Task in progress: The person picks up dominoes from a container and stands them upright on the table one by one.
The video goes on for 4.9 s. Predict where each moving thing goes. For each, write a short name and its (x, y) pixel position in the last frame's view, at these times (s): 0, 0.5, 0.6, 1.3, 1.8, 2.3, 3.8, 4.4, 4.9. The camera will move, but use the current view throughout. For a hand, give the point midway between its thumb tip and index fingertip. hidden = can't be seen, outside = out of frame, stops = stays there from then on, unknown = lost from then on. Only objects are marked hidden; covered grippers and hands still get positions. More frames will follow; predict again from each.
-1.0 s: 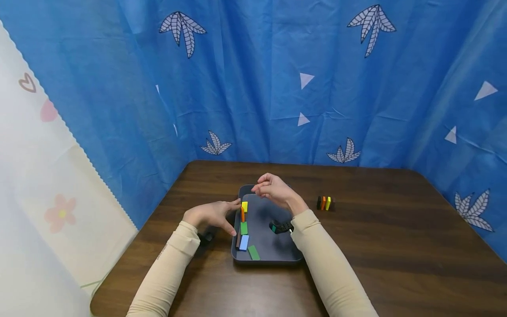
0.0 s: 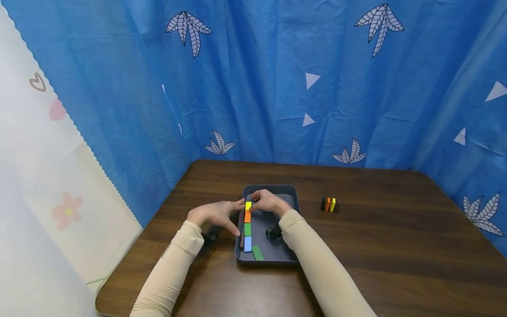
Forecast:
yellow domino: (248, 205) (247, 205) (247, 205) (252, 207) (256, 205) (264, 199) (332, 220) (328, 227) (330, 230)
right hand: (249, 205) (248, 204) (247, 205) (251, 203) (254, 200) (265, 194) (360, 189) (331, 226) (329, 235)

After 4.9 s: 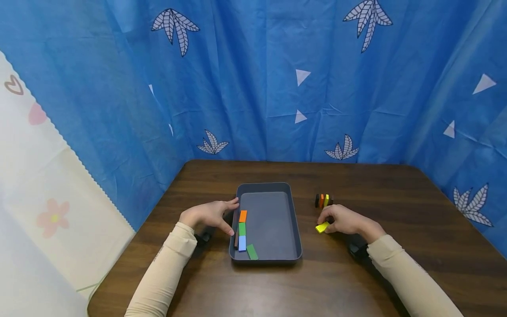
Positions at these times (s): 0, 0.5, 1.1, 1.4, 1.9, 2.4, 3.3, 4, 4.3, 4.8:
yellow domino: (322, 227) (327, 212) (341, 200) (340, 201) stops
right hand: (322, 232) (330, 217) (343, 201) (341, 202) (336, 205) (338, 205) (265, 187) (247, 208) (242, 209) (235, 217)

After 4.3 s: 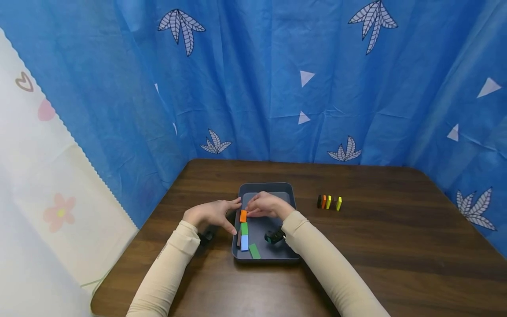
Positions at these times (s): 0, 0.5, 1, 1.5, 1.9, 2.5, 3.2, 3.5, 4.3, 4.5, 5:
orange domino: (243, 216) (239, 216) (239, 217) (246, 204) (251, 192) (287, 190) (314, 207) (319, 213) stops
right hand: (245, 209) (238, 216) (237, 216) (244, 204) (251, 190) (287, 189) (316, 210) (321, 214) stops

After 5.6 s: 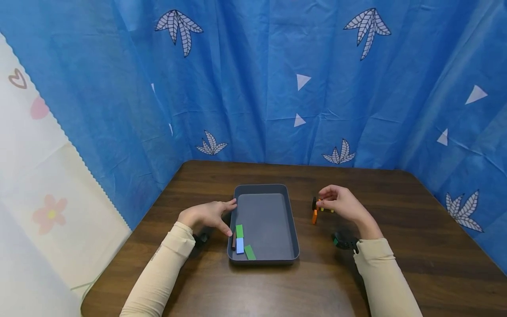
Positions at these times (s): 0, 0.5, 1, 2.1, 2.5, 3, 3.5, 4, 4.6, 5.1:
green domino: (239, 231) (239, 231) (239, 231) (239, 231) (237, 231) (237, 235) (238, 234) (249, 210) (287, 199) (317, 200)
right hand: (319, 201) (284, 194) (255, 201) (241, 222) (238, 225) (234, 228) (234, 226) (246, 204) (287, 194) (319, 196)

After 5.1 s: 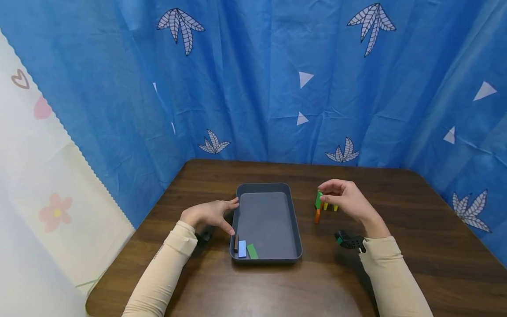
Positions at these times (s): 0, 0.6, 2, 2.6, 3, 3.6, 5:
green domino: (318, 200) (326, 211) (322, 216) stops
right hand: (321, 195) (330, 207) (325, 214) (314, 203) (280, 199) (244, 212) (234, 242)

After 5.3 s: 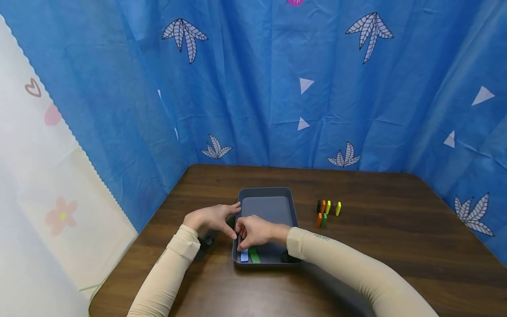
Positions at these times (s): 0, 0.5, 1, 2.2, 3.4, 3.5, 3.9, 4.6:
brown domino: (239, 243) (243, 234) (252, 219) (297, 196) (326, 192) (327, 194) (334, 201) (336, 211)
right hand: (236, 245) (241, 236) (248, 223) (294, 196) (326, 190) (328, 192) (337, 198) (339, 209)

